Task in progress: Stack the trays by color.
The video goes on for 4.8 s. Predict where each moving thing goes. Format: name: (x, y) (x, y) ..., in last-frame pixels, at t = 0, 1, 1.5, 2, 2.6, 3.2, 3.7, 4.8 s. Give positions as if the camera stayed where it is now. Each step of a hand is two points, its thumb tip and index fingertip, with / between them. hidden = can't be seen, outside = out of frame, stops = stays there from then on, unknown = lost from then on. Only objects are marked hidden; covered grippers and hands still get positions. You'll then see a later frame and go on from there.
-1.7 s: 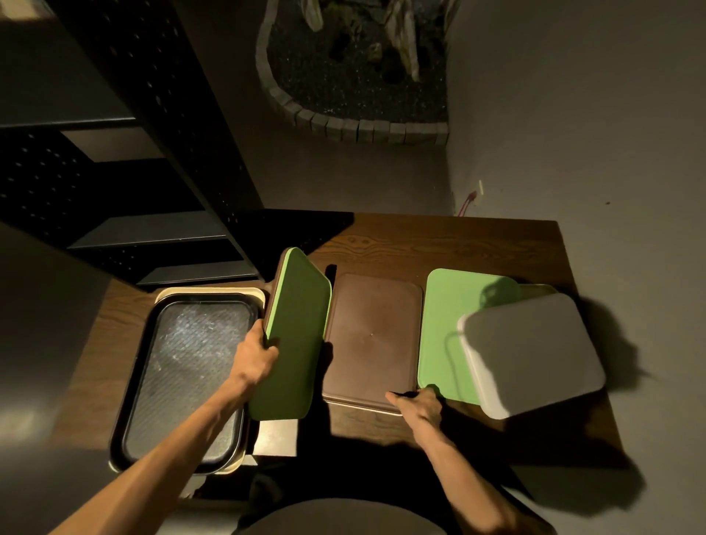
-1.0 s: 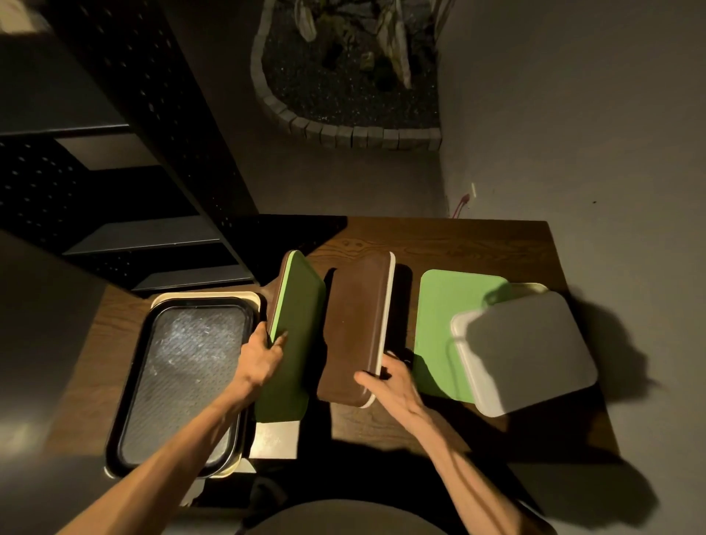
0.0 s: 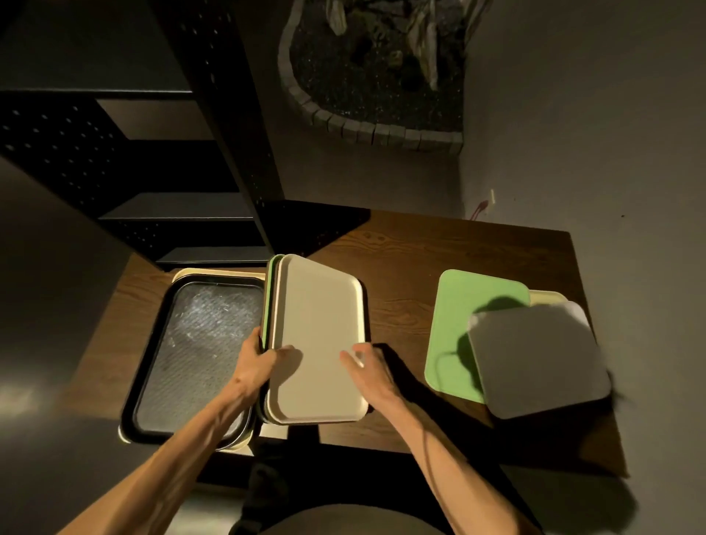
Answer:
brown and white tray pair: (318, 340) (207, 362) (188, 352) (192, 348) (194, 345) (206, 334) stops
left hand: (289, 351)/(279, 336) (158, 350)/(164, 354) (131, 351)/(142, 352) (138, 348)/(146, 347) (128, 358)/(137, 355) (194, 308)/(203, 288) (304, 296)/(313, 284) (429, 360)/(440, 356)
right hand: (340, 350)/(351, 348) (251, 336)/(265, 340) (236, 340)/(244, 338) (247, 345)/(257, 346) (243, 344)/(256, 348) (254, 303)/(268, 326) (364, 301)/(364, 305) (537, 386)/(539, 410)

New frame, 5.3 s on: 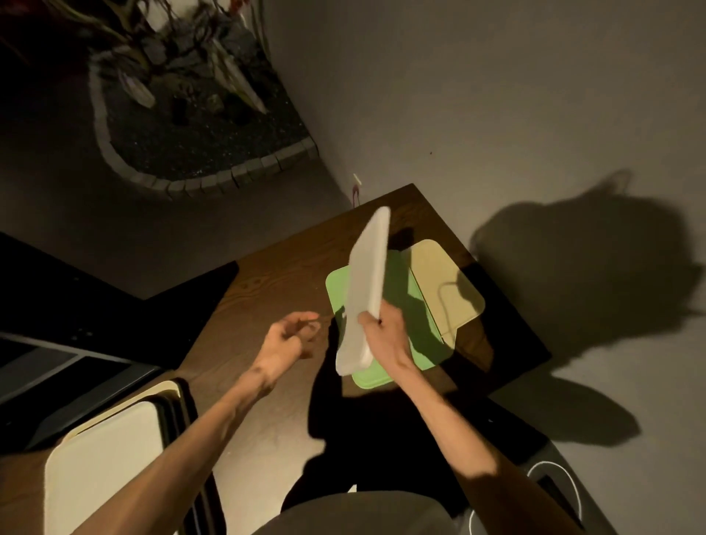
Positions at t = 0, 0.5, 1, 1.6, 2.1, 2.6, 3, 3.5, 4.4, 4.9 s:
white tray: (363, 291) (284, 345) (292, 345) (286, 345) (270, 355) (223, 406) (194, 428) hidden hidden hidden
light green tray: (395, 314) (395, 314) (381, 315) (348, 319) (282, 352) (268, 388) (256, 398) (191, 453) (97, 526) (101, 519)
left hand: (316, 328)/(322, 319) (289, 337)/(280, 311) (299, 332)/(274, 305) (296, 329)/(272, 306) (268, 340)/(263, 323) (232, 414)/(233, 395) (201, 428)/(208, 407) (121, 480)/(134, 478) outside outside
right hand: (362, 317)/(359, 311) (290, 376)/(292, 373) (397, 321)/(425, 305) (364, 320)/(365, 306) (271, 348)/(275, 336) (268, 383)/(269, 374) (283, 355)/(303, 339) (215, 393)/(240, 375) (141, 485)/(162, 482) (144, 478)/(153, 452)

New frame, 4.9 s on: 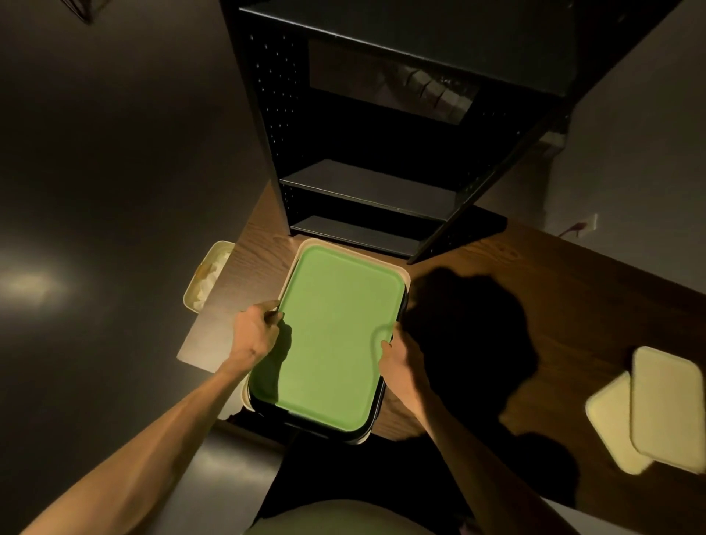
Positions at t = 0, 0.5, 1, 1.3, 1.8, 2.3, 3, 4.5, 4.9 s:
small yellow tray: (669, 408) (669, 408) (669, 408) (669, 408) (669, 408) (665, 408) (594, 363) (537, 381) (541, 386)
small yellow tray with blue sticker: (614, 424) (614, 424) (614, 424) (614, 424) (614, 424) (614, 424) (614, 424) (609, 401) (569, 396)
left hand: (274, 319)/(280, 308) (330, 304)/(331, 284) (458, 337)/(463, 334) (518, 369)/(520, 367) (556, 418)/(560, 415) (568, 435)/(572, 432) (614, 388)/(611, 381) (561, 391)/(547, 376) (569, 401)/(562, 388)
right hand: (384, 343)/(389, 325) (414, 328)/(419, 319) (525, 362)/(521, 354) (584, 401)/(577, 394) (655, 452)/(636, 453) (652, 453)/(633, 443) (609, 442)/(614, 458) (612, 440)/(633, 454) (581, 435)/(607, 436)

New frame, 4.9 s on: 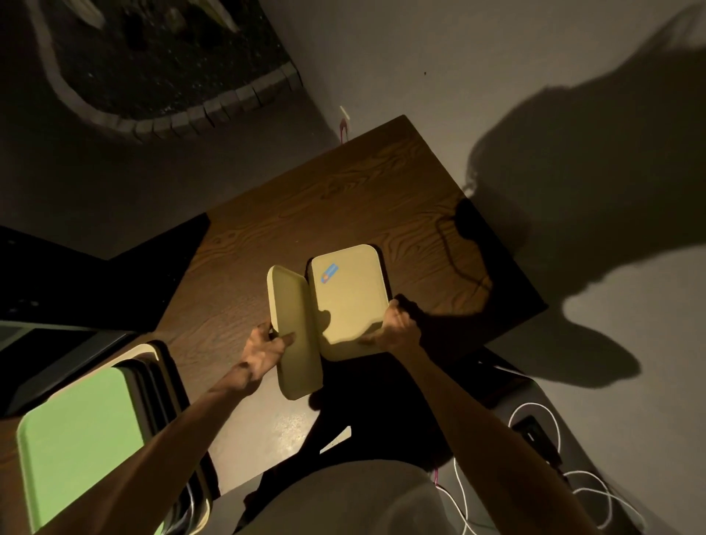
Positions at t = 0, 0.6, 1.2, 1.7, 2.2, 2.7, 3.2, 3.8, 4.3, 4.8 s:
light green tray: (84, 443) (84, 443) (84, 443) (84, 443) (84, 443) (84, 443) (84, 443) (84, 443) (87, 479) (82, 483)
small yellow tray: (295, 332) (267, 332) (227, 357) hidden hidden hidden hidden hidden hidden hidden
small yellow tray with blue sticker: (351, 301) (289, 322) (278, 335) (222, 373) (121, 452) (73, 491) (79, 486) (79, 486) (74, 490) (64, 494)
left hand: (293, 337)/(293, 326) (286, 315)/(297, 324) (252, 367)/(251, 366) (186, 403)/(195, 385) (69, 474)/(69, 473) (18, 514)/(32, 509) (26, 509)/(36, 501) (37, 505)/(30, 503) (35, 506)/(53, 511) (19, 502)/(50, 508)
right hand: (363, 331)/(395, 304) (276, 354)/(286, 340) (303, 309)/(329, 297) (244, 347)/(266, 323) (144, 422)/(153, 411) (119, 464)/(109, 462) (115, 465)/(130, 447) (100, 476)/(148, 433) (65, 468)/(156, 433) (51, 490)/(147, 420)

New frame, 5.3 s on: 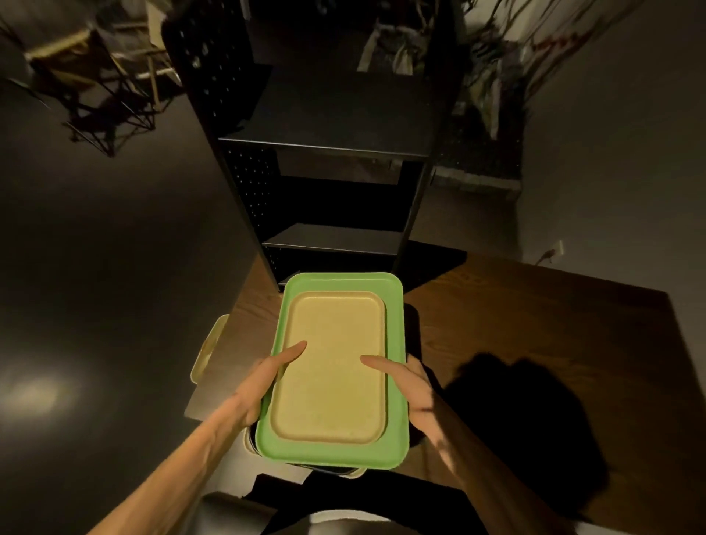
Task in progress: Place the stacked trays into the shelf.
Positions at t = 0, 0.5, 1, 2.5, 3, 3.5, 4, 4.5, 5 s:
green and brown tray pair: hidden hidden hidden (312, 189) (314, 160) (309, 152) stops
brown and white tray pair: hidden hidden hidden (310, 179) (313, 151) (309, 142) stops
white tray: hidden hidden hidden (310, 169) (311, 141) (308, 132) stops
light green tray: (334, 368) (340, 352) (307, 237) (312, 88) (315, 71) (314, 94) stops
small yellow tray: hidden hidden hidden (309, 145) (310, 120) (306, 112) stops
small yellow tray with blue sticker: (330, 365) (336, 346) (304, 223) (312, 79) (314, 60) (315, 80) stops
black textured trays: (306, 458) (306, 458) (306, 458) (306, 458) (306, 458) (306, 458) (306, 458) (320, 378) (318, 379)
left hand: (310, 350)/(313, 363) (299, 335)/(307, 342) (234, 208)/(257, 216) (252, 114)/(271, 132) (256, 90)/(275, 142) (280, 157)/(290, 190) (276, 325)/(278, 325) (274, 386)/(267, 379) (274, 387)/(273, 387)
right hand: (358, 367)/(368, 353) (379, 338)/(391, 317) (362, 201)/(376, 205) (365, 134)/(378, 134) (365, 118)/(405, 115) (360, 139)/(412, 121) (365, 329)/(375, 322) (361, 403)/(370, 394) (355, 398)/(371, 399)

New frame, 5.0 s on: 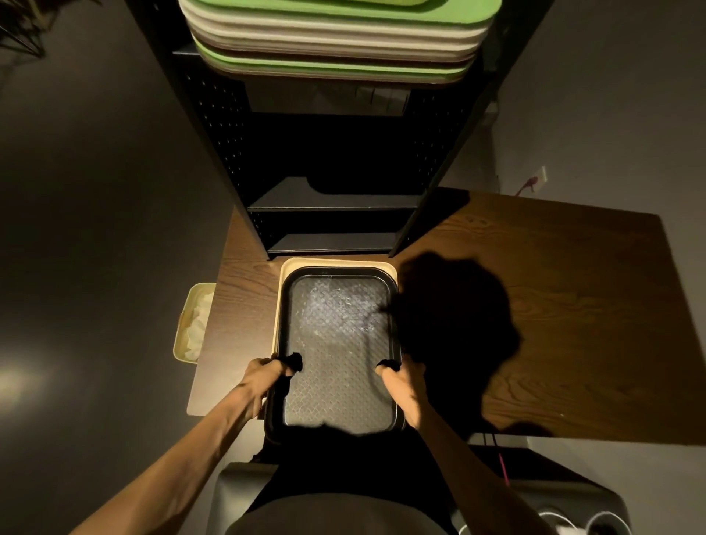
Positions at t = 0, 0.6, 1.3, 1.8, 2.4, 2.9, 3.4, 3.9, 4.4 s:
black textured trays: (336, 355) (336, 365) (352, 405) (394, 432) (367, 323) (354, 275) (350, 240) (342, 206) (333, 203)
left hand: (291, 374)/(289, 374) (311, 372)/(308, 362) (290, 384)/(296, 359) (290, 361)/(294, 325) (290, 281)/(301, 281) (295, 315)/(293, 293) (287, 266)/(293, 265) (283, 241)/(294, 247) (279, 226)/(275, 230)
right hand: (379, 368)/(393, 365) (378, 361)/(393, 362) (402, 361)/(397, 355) (434, 319)/(423, 295) (419, 256)/(404, 259) (409, 245)/(397, 260) (392, 277)/(389, 278) (395, 236)/(381, 245) unknown

